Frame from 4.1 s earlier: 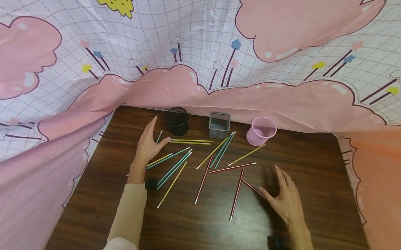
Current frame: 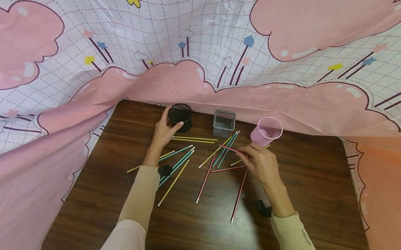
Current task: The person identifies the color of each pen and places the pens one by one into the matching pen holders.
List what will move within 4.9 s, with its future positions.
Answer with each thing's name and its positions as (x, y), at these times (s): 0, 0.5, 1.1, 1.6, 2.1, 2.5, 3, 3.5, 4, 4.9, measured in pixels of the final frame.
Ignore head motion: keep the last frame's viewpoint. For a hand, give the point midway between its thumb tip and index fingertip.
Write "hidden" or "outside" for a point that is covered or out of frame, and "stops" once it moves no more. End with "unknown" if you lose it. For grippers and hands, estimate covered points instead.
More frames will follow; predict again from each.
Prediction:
red pencil: (247, 155) (242, 145) (235, 136) (222, 121) (212, 116) (203, 113) (196, 113) (194, 113) (191, 113) (188, 114)
right hand: (239, 152) (234, 141) (226, 133) (215, 119) (205, 115) (198, 113) (193, 114) (182, 111) (185, 108) (211, 101)

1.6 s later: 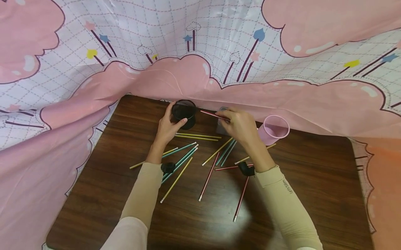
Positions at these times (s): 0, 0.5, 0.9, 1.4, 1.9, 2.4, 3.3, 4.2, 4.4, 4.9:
red pencil: (227, 119) (217, 114) (207, 110) (200, 110) (198, 110) (195, 110) stops
right hand: (220, 117) (210, 112) (202, 110) (197, 111) (187, 108) (190, 105) (217, 98) (232, 118) (236, 127) (243, 141)

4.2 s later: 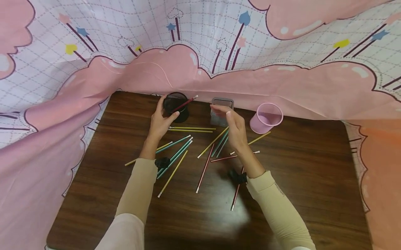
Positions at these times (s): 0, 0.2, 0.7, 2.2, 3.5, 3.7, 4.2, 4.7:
red pencil: (234, 157) (234, 157) (234, 157) (234, 157) (237, 157) (240, 155) (244, 146) (239, 136)
right hand: (223, 109) (228, 118) (236, 133) (258, 152) (260, 153) (262, 151) (269, 142) (265, 130)

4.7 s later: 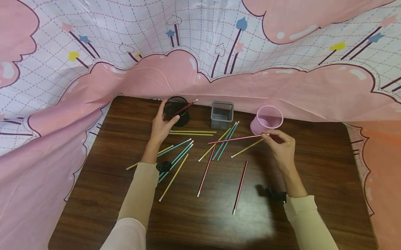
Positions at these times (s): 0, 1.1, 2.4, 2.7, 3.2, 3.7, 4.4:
red pencil: (239, 139) (216, 113) (199, 104) (192, 105) (185, 108) stops
right hand: (265, 133) (243, 107) (221, 97) (210, 97) (205, 97) (215, 110) (230, 121)

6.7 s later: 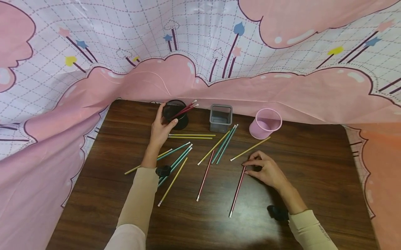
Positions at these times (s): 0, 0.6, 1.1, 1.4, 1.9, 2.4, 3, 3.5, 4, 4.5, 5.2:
red pencil: (237, 191) (226, 179) (227, 171) (229, 162) (226, 152) (221, 139) (218, 123) (205, 111) (196, 108) (191, 107) (184, 111)
right hand: (246, 169) (247, 171) (251, 165) (255, 159) (253, 148) (250, 134) (248, 121) (235, 110) (224, 108) (217, 103) (205, 101)

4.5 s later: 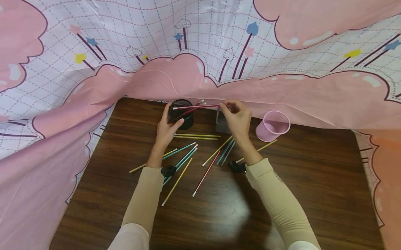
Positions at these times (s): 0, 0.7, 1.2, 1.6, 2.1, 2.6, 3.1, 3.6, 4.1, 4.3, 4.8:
red pencil: (198, 107) (190, 111) stops
right hand: (224, 104) (213, 102) (218, 113) (219, 119) (218, 127) (216, 139) (212, 151) (210, 158) (205, 175) stops

